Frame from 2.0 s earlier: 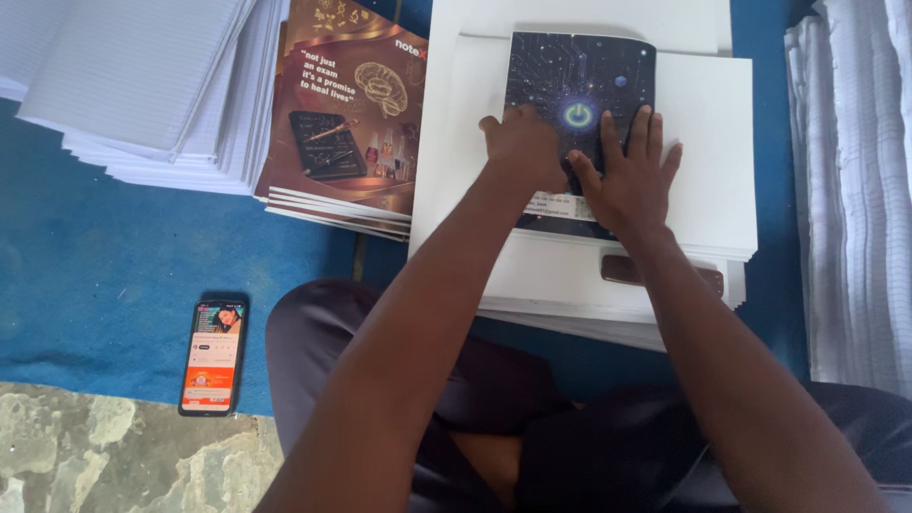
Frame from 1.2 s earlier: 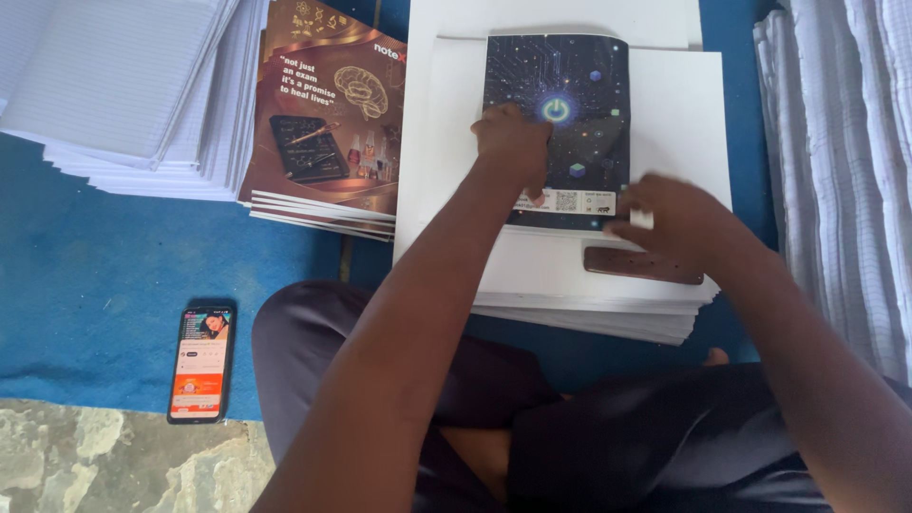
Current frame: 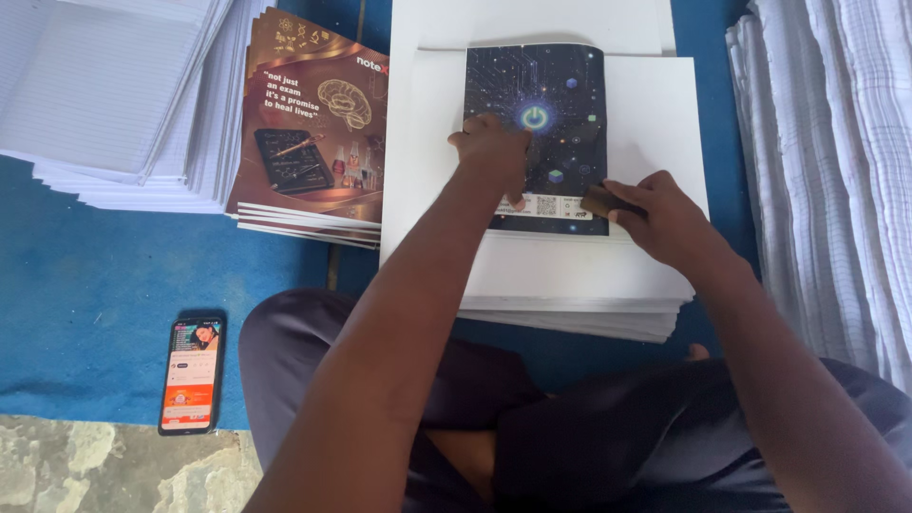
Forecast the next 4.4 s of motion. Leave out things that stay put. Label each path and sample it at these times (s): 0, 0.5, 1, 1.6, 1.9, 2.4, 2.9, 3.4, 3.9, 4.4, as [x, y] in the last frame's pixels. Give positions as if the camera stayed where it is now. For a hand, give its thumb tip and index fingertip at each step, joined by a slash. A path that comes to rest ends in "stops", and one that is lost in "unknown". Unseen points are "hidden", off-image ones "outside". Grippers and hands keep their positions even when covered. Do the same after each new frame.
flat brown wooden block: [627, 211] [623, 148] [618, 92] [617, 74] [638, 114] [637, 205] [637, 228] [634, 258] stops
left hand: [517, 210]/[522, 141] [516, 211]/[522, 143] [517, 211]/[522, 138] [518, 210]/[526, 133] [519, 209]/[523, 139] [520, 208]/[523, 138] [519, 210]/[524, 139] [520, 210]/[528, 134] [522, 209]/[530, 132] [538, 199]/[548, 131]
right hand: [612, 217]/[610, 184] [607, 154]/[608, 118] [606, 100]/[617, 65] [604, 77]/[616, 52] [607, 115]/[610, 86] [612, 211]/[603, 185] [608, 240]/[596, 220] [608, 276]/[600, 245] [609, 216]/[617, 204] [623, 199]/[616, 197]

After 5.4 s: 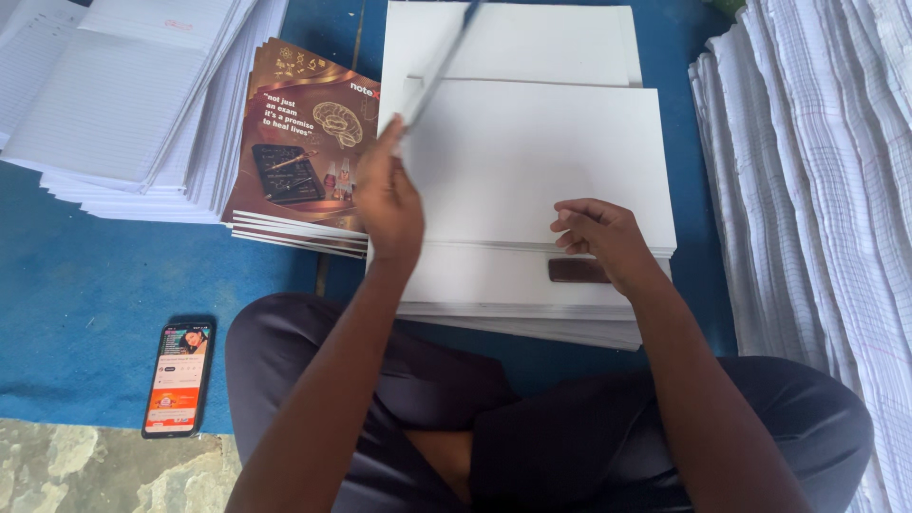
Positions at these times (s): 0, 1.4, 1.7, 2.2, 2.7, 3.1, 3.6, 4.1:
dark blue printed notebook cover: [443, 64] [293, 131] [299, 131] [303, 143] stops
left hand: [396, 158]/[395, 123] [301, 210]/[259, 193] [303, 219]/[257, 204] [292, 192]/[234, 179] [432, 207]/[419, 191] [444, 212]/[425, 189] [411, 187]/[398, 172] [396, 189]/[393, 176]
right hand: [567, 213]/[558, 208] [562, 222]/[556, 217] [556, 229]/[556, 220] [561, 222]/[561, 215] [630, 214]/[674, 198] [634, 212]/[675, 214] [673, 192]/[678, 190] [683, 199]/[694, 193]

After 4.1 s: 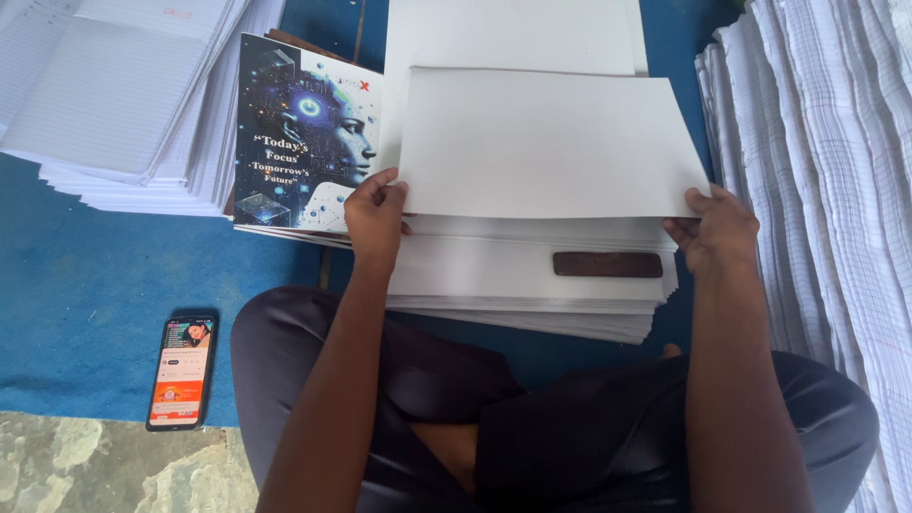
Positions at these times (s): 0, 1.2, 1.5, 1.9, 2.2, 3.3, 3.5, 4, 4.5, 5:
dark blue printed notebook cover: [547, 145] [558, 151] [565, 139] [552, 132] [539, 132] [531, 139] [536, 142] [531, 146] [524, 147] [524, 150]
left hand: [402, 184]/[398, 170] [472, 219]/[452, 186] [474, 223]/[455, 193] [476, 223]/[459, 193] [472, 224]/[461, 200] [487, 188]/[475, 196] [488, 186]/[473, 188] [467, 174]/[454, 169] [456, 172]/[450, 166] [458, 174]/[449, 168]
right hand: [692, 194]/[703, 189] [625, 192]/[633, 147] [571, 224]/[563, 179] [524, 243]/[514, 197] [507, 237]/[494, 197] [549, 152]/[569, 104] [555, 155]/[576, 111] [543, 156]/[567, 115] [532, 160]/[555, 119] [530, 162]/[554, 122]

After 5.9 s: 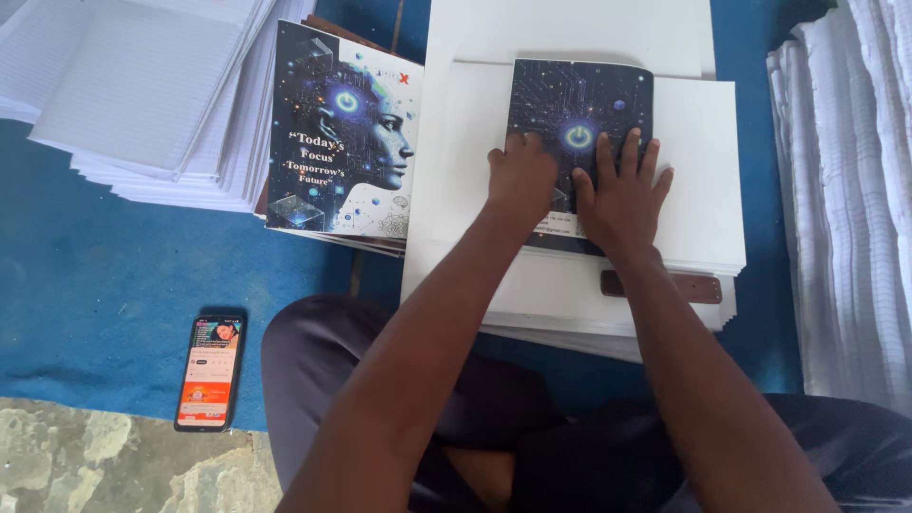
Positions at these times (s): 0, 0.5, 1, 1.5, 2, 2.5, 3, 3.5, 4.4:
flat brown wooden block: [661, 286] [661, 286] [654, 288] [665, 264] [669, 245] [670, 184] [672, 132] [661, 97] [678, 234]
left hand: [539, 192]/[540, 172] [553, 247]/[571, 164] stops
right hand: [578, 173]/[606, 137] [585, 175]/[605, 144] [644, 301]/[646, 277] [664, 270]/[656, 254] [647, 248]/[648, 214] [651, 187]/[656, 155] [654, 133]/[669, 107] [642, 98]/[659, 92] [650, 239]/[647, 212]

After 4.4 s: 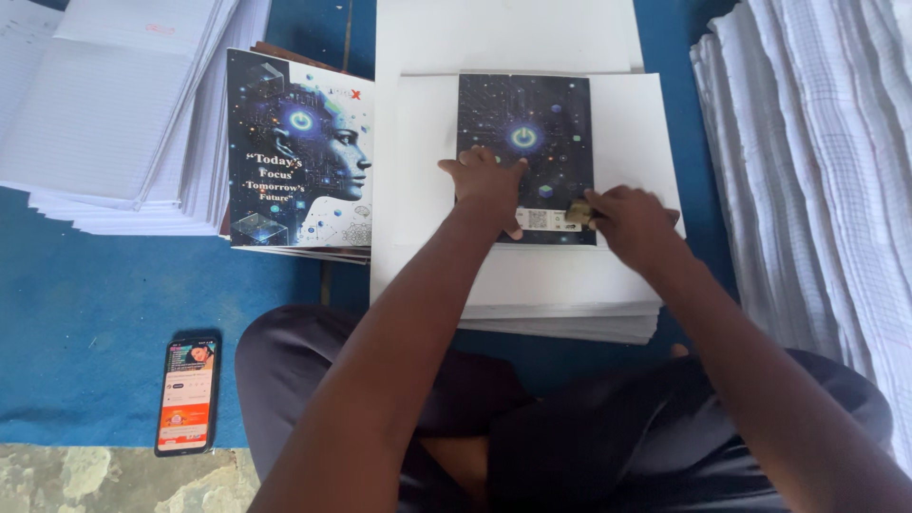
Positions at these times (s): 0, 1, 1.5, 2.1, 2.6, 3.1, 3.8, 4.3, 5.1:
dark blue printed notebook cover: [524, 158] [526, 158] [530, 156] [519, 132] [423, 76] [287, 112] [288, 132] [302, 136] [298, 150]
flat brown wooden block: [620, 215] [624, 271] stops
left hand: [514, 241]/[520, 160] [515, 242]/[522, 163] [517, 245]/[515, 154] [547, 207]/[553, 177] [377, 146]/[381, 130] [247, 188]/[264, 179] [250, 214]/[234, 203] [287, 208]/[290, 202] [277, 227]/[226, 249]
right hand: [597, 223]/[591, 198] [592, 274]/[593, 254] [595, 214]/[593, 222] [600, 186]/[590, 199] [589, 202]/[582, 206] stops

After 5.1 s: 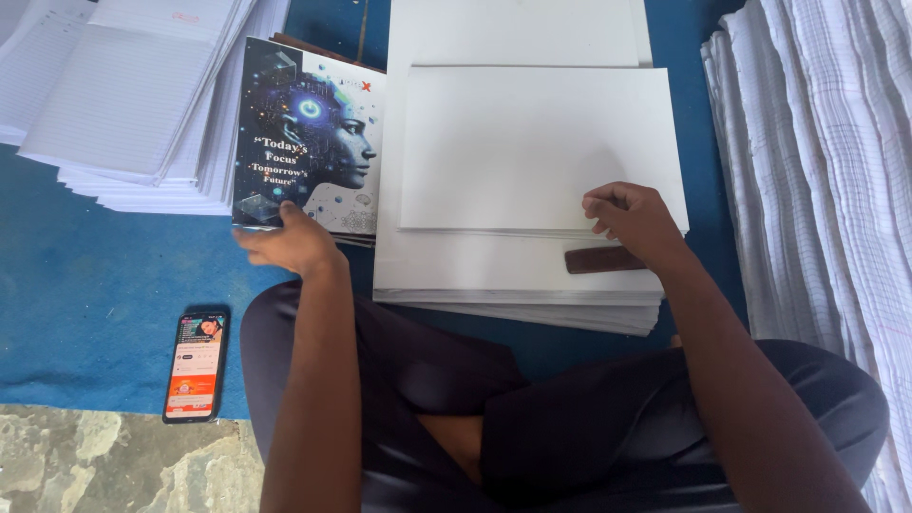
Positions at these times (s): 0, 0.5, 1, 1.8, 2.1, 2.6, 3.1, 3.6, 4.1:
dark blue printed notebook cover: [540, 147] [540, 147] [544, 145] [549, 135] [566, 140] [585, 142] [579, 132] [543, 129] [529, 129]
left hand: [286, 209]/[236, 227] [398, 186]/[394, 169] [439, 205]/[420, 178] [397, 171]/[392, 164] [428, 181]/[418, 164] [463, 195]/[454, 175] [472, 195]/[456, 183] [481, 166]/[484, 170] [479, 164]/[470, 181]
right hand: [586, 201]/[585, 203] [626, 188]/[650, 168] [663, 190]/[686, 197] [703, 174]/[701, 168] [711, 166]/[716, 156] [663, 154]/[705, 96] [558, 221]/[560, 153] [508, 230]/[500, 176] [493, 189]/[503, 142]

